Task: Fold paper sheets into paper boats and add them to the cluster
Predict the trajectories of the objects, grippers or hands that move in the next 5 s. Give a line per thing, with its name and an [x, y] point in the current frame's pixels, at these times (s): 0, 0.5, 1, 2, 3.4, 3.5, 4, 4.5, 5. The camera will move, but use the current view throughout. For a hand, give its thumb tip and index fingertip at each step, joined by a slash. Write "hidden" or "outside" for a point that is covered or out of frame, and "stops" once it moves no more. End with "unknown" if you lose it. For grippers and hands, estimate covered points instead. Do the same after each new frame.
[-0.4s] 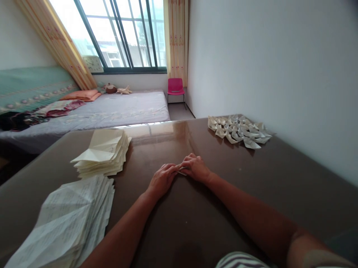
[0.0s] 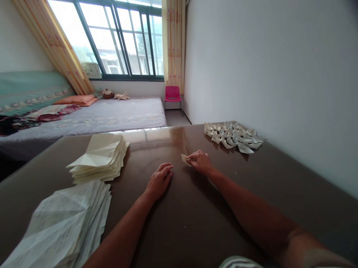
cream paper boat: [186, 159] [227, 146] [276, 144] [270, 146] stops
white printed paper sheet: [53, 225] [53, 225] [53, 225] hidden outside outside [47, 258] [120, 211] [169, 179]
left hand: [171, 173]/[174, 168] [171, 173]/[174, 171] [170, 173]/[172, 172] [168, 174]/[170, 173] [93, 197]/[80, 200] [91, 200]/[78, 203] [89, 200]/[80, 205] unknown
right hand: [186, 161]/[186, 160] [228, 147]/[230, 147] [278, 147]/[278, 149] unknown

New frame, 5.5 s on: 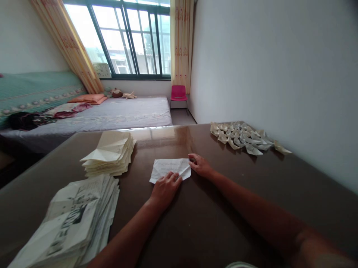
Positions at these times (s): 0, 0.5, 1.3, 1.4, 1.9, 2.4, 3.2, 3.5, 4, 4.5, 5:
white printed paper sheet: [171, 170] [186, 166] [179, 165] [179, 166] [179, 167] [179, 167] [179, 166] [178, 166] [178, 167] [177, 165] [178, 170]
left hand: [178, 183]/[181, 179] [173, 179]/[176, 179] [171, 174]/[166, 161] [171, 174]/[166, 158] [172, 173]/[173, 172] [173, 175]/[176, 170] [182, 186]/[186, 173] [179, 189]/[181, 173] [171, 180]/[173, 173] [171, 177]/[173, 176] [179, 183]/[180, 181]
right hand: [190, 162]/[188, 155] [201, 160]/[194, 158] [190, 163]/[190, 163] [189, 163]/[189, 158] [188, 163]/[186, 163] [187, 163]/[185, 163] [179, 184]/[171, 171] [180, 192]/[177, 169] [181, 181]/[183, 165] [186, 170]/[181, 165] [183, 176]/[179, 178]

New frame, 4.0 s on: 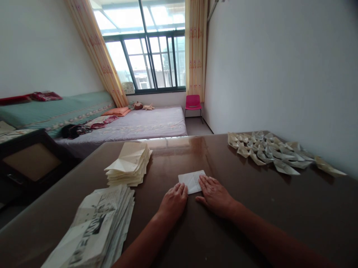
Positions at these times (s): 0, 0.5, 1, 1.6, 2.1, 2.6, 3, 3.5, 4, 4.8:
left hand: [185, 197]/[188, 188] [186, 193]/[187, 191] [194, 201]/[196, 200] [190, 198]/[193, 195] [186, 190]/[186, 180] [188, 189]/[191, 185] [189, 190]/[191, 188] [189, 191]/[191, 186] [195, 197]/[197, 186] [192, 199]/[193, 188]
right hand: [196, 198]/[198, 180] [202, 186]/[196, 180] [198, 194]/[194, 195] [203, 191]/[196, 191] [203, 184]/[205, 188] [201, 180]/[201, 176] [200, 179]/[199, 179] [200, 179]/[199, 180] [201, 180]/[200, 180] [197, 203]/[199, 181]

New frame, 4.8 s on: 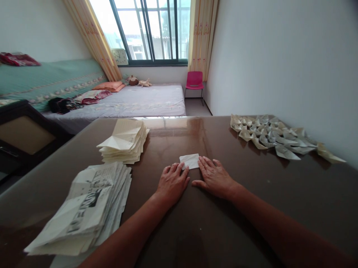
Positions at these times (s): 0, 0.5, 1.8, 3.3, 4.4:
left hand: [189, 178]/[190, 168] [188, 176]/[190, 167] [187, 171]/[188, 169] [178, 166]/[178, 153] [185, 176]/[191, 172]
right hand: [193, 182]/[196, 161] [190, 179]/[187, 163] [197, 167]/[199, 160] [200, 167]/[196, 167] [197, 161]/[201, 164]

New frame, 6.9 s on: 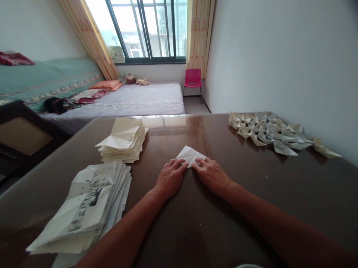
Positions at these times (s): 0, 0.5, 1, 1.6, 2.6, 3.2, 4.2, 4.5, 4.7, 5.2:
white printed paper sheet: [190, 156] [187, 161] [189, 163] [189, 163] [190, 160] [191, 161] [190, 162] [188, 161] [186, 162] [193, 178]
left hand: [181, 171]/[189, 162] [181, 170]/[187, 166] [187, 172]/[187, 173] [186, 168]/[182, 169] [190, 173]/[195, 166] [191, 179]/[194, 167] [188, 176]/[193, 167] [187, 173]/[189, 167] [190, 175]/[195, 172] [182, 174]/[191, 169]
right hand: [199, 169]/[194, 165] [200, 164]/[194, 162] [197, 177]/[196, 173] [193, 170]/[198, 171] [194, 168]/[198, 171] [206, 167]/[196, 172] [197, 176]/[194, 171] [197, 170]/[194, 170] [199, 167]/[195, 169] [199, 167]/[196, 174]

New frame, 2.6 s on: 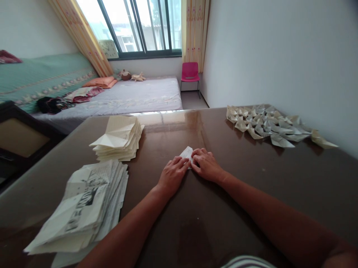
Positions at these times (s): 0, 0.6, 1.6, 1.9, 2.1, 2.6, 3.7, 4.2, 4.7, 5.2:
white printed paper sheet: [187, 156] [188, 158] [187, 158] [185, 157] [183, 158] [190, 174] stops
left hand: [187, 169]/[192, 162] [188, 175]/[191, 163] [186, 172]/[190, 163] [184, 169]/[186, 163] [187, 171]/[192, 168] [179, 171]/[188, 165] [186, 178]/[188, 172] [183, 176]/[187, 176] [183, 169]/[181, 173] [183, 169]/[177, 171]
right hand: [191, 164]/[195, 167] [203, 162]/[193, 167] [194, 172]/[192, 167] [194, 165]/[192, 166] [196, 162]/[192, 165] [195, 163]/[193, 170] [197, 181]/[192, 173] [199, 171]/[195, 174] [198, 167]/[202, 170] [199, 167]/[206, 169]

